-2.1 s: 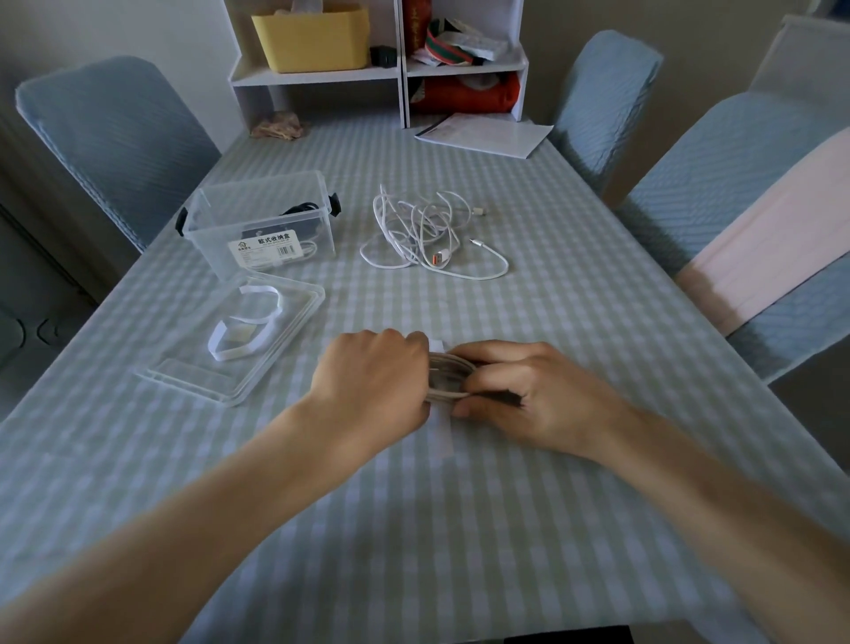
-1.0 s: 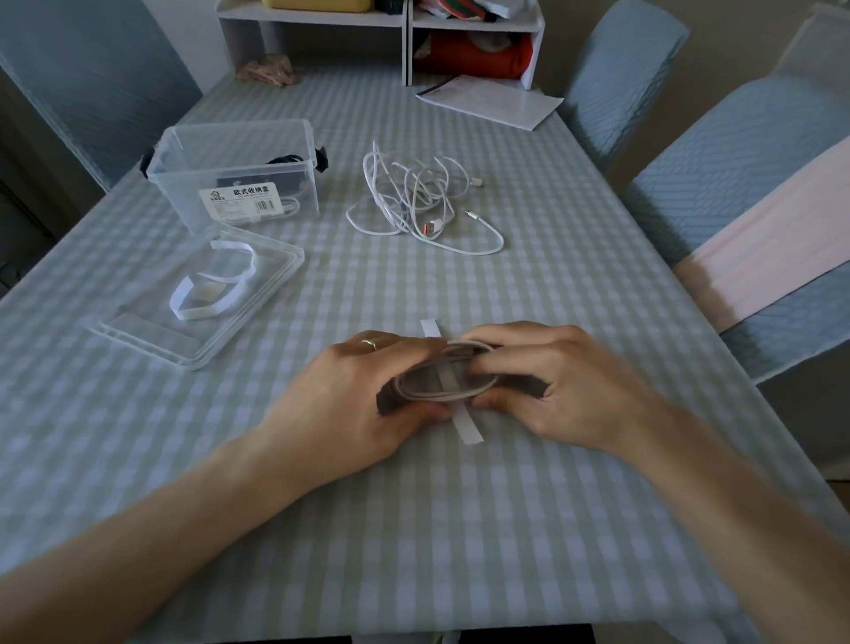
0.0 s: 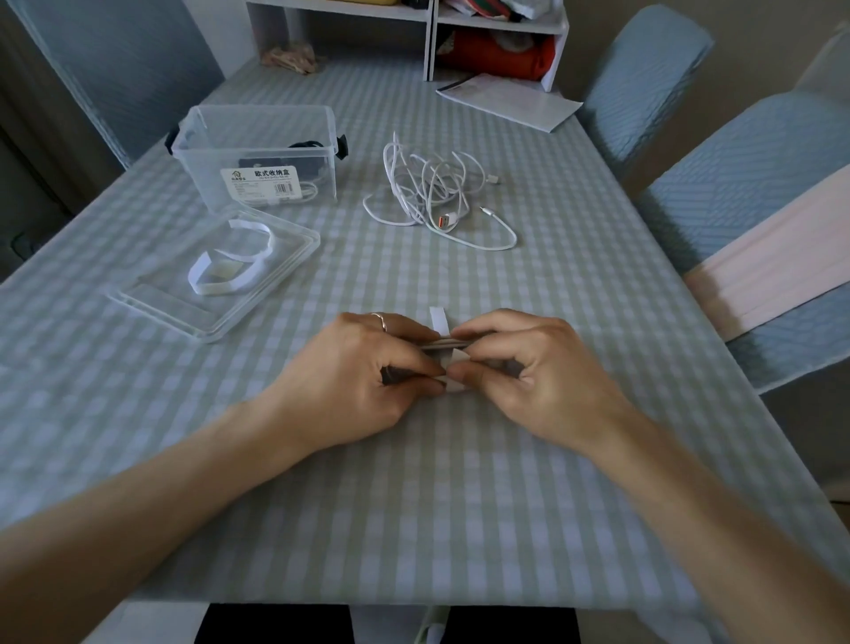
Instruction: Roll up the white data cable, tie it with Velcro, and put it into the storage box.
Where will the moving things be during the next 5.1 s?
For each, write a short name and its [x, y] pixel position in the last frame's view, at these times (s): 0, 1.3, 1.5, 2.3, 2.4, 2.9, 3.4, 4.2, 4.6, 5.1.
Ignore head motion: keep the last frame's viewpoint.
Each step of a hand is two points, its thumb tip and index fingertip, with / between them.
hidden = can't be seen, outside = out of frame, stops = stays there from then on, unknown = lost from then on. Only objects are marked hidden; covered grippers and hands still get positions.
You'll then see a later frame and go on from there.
coiled white data cable: [441, 364] [448, 362] [446, 360] [446, 365] [447, 363] [450, 364] [442, 362] [419, 360] [416, 376] [419, 379]
white Velcro strap: [450, 361] [449, 361] [448, 360] [446, 358] [447, 357] [450, 358] [436, 346] [395, 339] [390, 344] [383, 356]
left hand: [443, 384]/[449, 379] [445, 377]/[450, 376] [445, 376]/[451, 373] [438, 383]/[451, 381] [438, 379]/[450, 377] [451, 363]/[455, 379] [443, 353]/[437, 365] [413, 351]/[414, 355] [411, 361]/[400, 372] [416, 361]/[417, 375]
right hand: [448, 360]/[448, 370] [427, 321]/[440, 313] [428, 317]/[439, 313] [467, 358]/[470, 360] [470, 359]/[472, 360] [457, 356]/[459, 352] [451, 342]/[461, 353] [423, 355]/[425, 345] [407, 350]/[412, 346] [415, 364]/[413, 358]

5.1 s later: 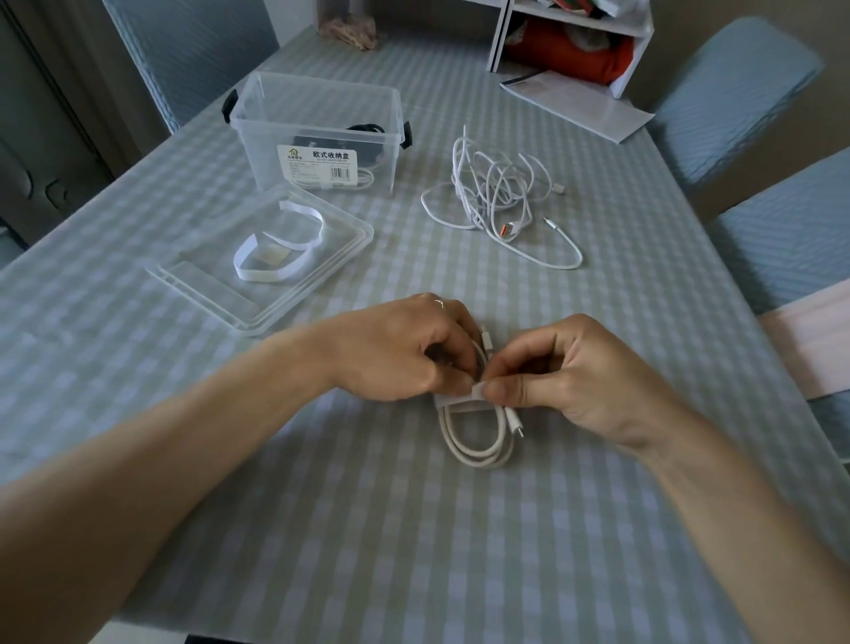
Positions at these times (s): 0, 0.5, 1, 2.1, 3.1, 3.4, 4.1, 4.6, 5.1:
coiled white data cable: [475, 409] [477, 408] [474, 410] [462, 373] [478, 333] [479, 331] [485, 296] [420, 247] [364, 201]
white Velcro strap: [465, 396] [463, 397] [458, 400] [472, 363] [492, 330] [498, 329] [488, 299] [412, 234] [347, 174]
left hand: [473, 387]/[476, 405] [482, 390]/[479, 402] [471, 388]/[488, 400] [482, 378]/[480, 378] [488, 326]/[509, 319] [501, 318]/[507, 304] [474, 273]/[482, 263] [364, 194]/[376, 181] [319, 160]/[305, 136]
right hand: [483, 398]/[480, 389] [475, 399]/[470, 385] [458, 403]/[476, 391] [478, 368]/[476, 346] [507, 331]/[518, 339] [505, 329]/[527, 345] [522, 283]/[517, 279] [448, 234]/[442, 194] [375, 147]/[359, 117]

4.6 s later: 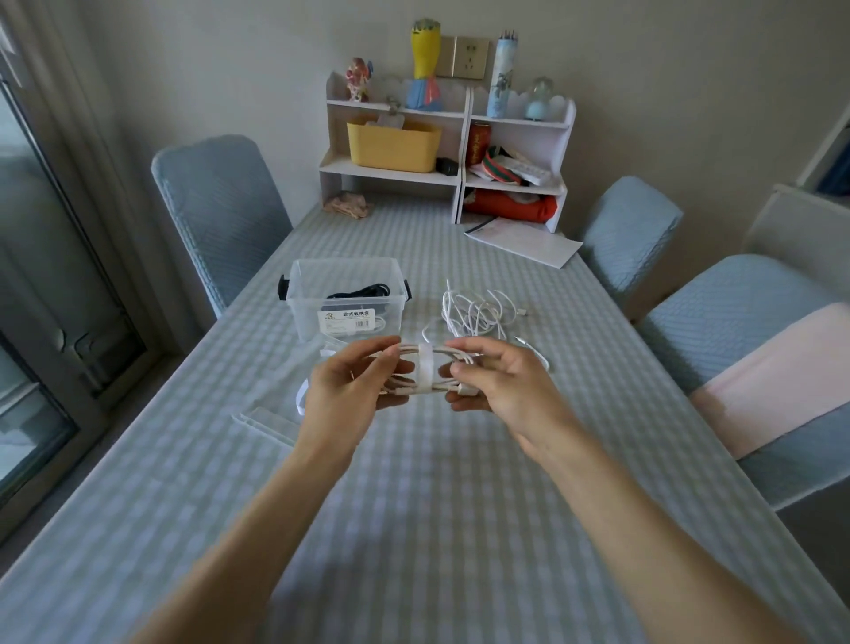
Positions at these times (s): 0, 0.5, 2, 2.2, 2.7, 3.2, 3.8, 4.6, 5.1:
coiled white data cable: [425, 369] [377, 337] [344, 297] [332, 303] stops
white Velcro strap: [425, 368] [371, 327] hidden [332, 299] stops
white data cable with silver plugs: [487, 327] [487, 327] [487, 327] [487, 327] [487, 327] [528, 383] [512, 401] [523, 401] [518, 385]
white cable with orange USB plug: [478, 312] [478, 312] [478, 312] [478, 312] [478, 312] [478, 312] [468, 359] [477, 320] [476, 321]
left hand: [396, 351]/[402, 342] [357, 326]/[346, 311] [335, 277]/[346, 276] [387, 316]/[396, 313] [476, 373]/[491, 353] [488, 367]/[480, 364] [482, 409]/[461, 418] [489, 362]/[490, 346] [498, 367]/[501, 366]
right hand: [452, 368]/[445, 344] [394, 315]/[383, 299] [437, 298]/[430, 296] [480, 333]/[475, 328] [527, 394]/[520, 379] [595, 392]/[593, 405] [567, 416]/[576, 445] [587, 356]/[596, 382] [526, 385]/[530, 399]

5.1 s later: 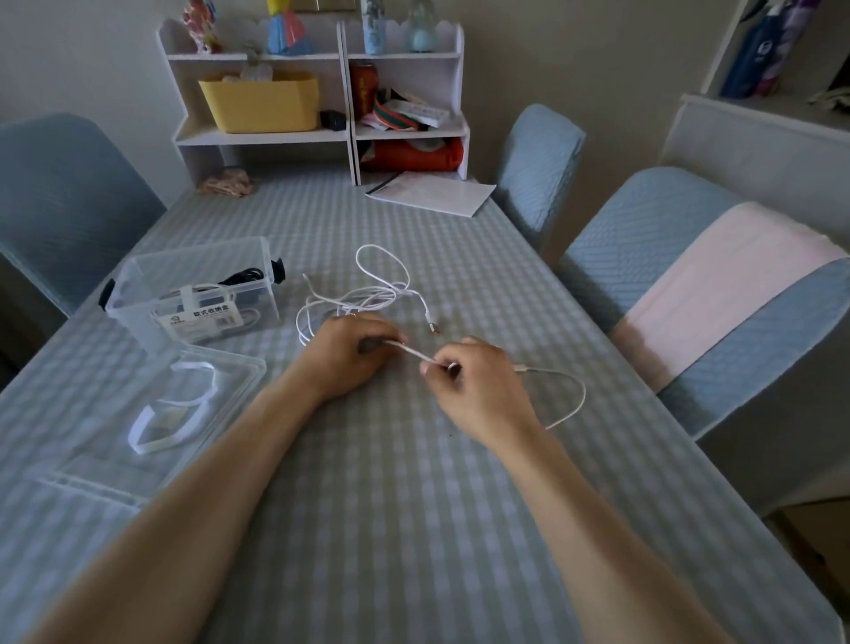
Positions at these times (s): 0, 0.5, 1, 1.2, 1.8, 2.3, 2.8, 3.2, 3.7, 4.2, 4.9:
white data cable with silver plugs: [428, 359] [448, 361] [422, 355] [450, 304] [458, 270] [454, 379] [431, 398] [453, 362] [508, 342] [448, 359] [453, 357]
left hand: [394, 344]/[401, 341] [397, 337]/[398, 339] [399, 345]/[406, 340] [390, 339]/[397, 335] [388, 235]/[408, 245] [340, 302]/[364, 310] [320, 411]/[328, 406] [372, 380]/[388, 400] [339, 346]/[349, 387] [299, 380]/[272, 430] [320, 383]/[335, 415]
right hand: [422, 360]/[431, 376] [478, 302]/[485, 324] [425, 361]/[435, 377] [482, 295]/[516, 356] [499, 295]/[507, 353] [464, 354]/[488, 388] [409, 473]/[435, 444] [501, 357]/[499, 355] [423, 372]/[407, 328] [393, 431]/[404, 420] [392, 430]/[425, 433]

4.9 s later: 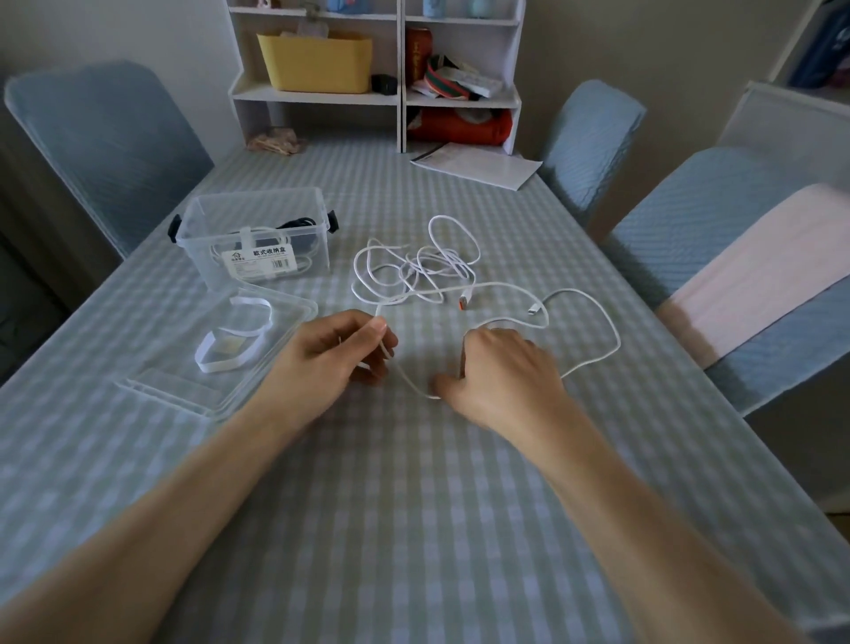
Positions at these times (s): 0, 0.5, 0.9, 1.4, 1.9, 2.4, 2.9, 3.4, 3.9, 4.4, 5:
white data cable with silver plugs: [491, 323] [477, 320] [446, 330] [421, 342] [407, 349] [410, 359] [410, 371] [413, 367] [413, 333] [416, 353] [408, 372]
left hand: [379, 319]/[393, 349] [380, 324]/[390, 325] [369, 329]/[383, 320] [383, 329]/[390, 326] [383, 338]/[379, 350] [402, 332]/[384, 367] [420, 340]/[402, 360] [390, 334]/[389, 361] [360, 300]/[374, 317] [400, 346]/[414, 363] [364, 338]/[378, 328]
right hand: [440, 374]/[473, 378] [446, 361]/[442, 346] [446, 338]/[437, 334] [431, 344]/[414, 336] [423, 350]/[415, 349] [419, 350]/[417, 360] [424, 338]/[413, 353] [435, 330]/[425, 357] [400, 352]/[406, 341] [433, 318]/[410, 324] [419, 348]/[420, 368]

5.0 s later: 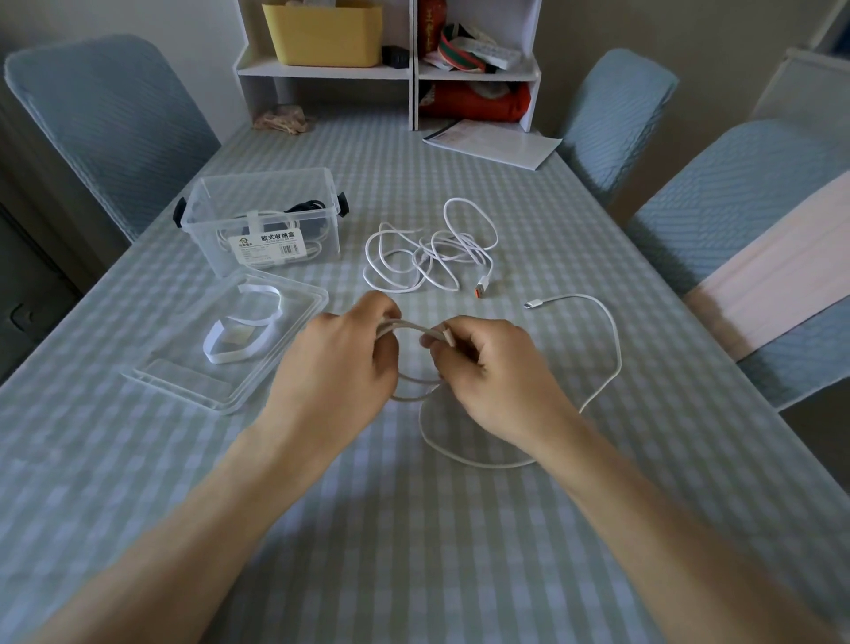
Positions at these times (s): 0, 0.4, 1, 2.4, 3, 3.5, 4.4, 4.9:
white data cable with silver plugs: [424, 365] [421, 376] [442, 368] [809, 404] [553, 345] [461, 361] [412, 360] [400, 362]
left hand: [377, 330]/[392, 319] [395, 342]/[399, 339] [401, 342]/[424, 353] [709, 357]/[749, 383] [478, 338]/[508, 351] [408, 337]/[440, 350] [364, 335]/[389, 328] [353, 331]/[381, 330]
right hand: [435, 340]/[436, 361] [431, 344]/[417, 356] [466, 321]/[457, 344] outside [631, 351]/[656, 363] [535, 357]/[523, 358] [410, 332]/[408, 354] [424, 353]/[413, 351]

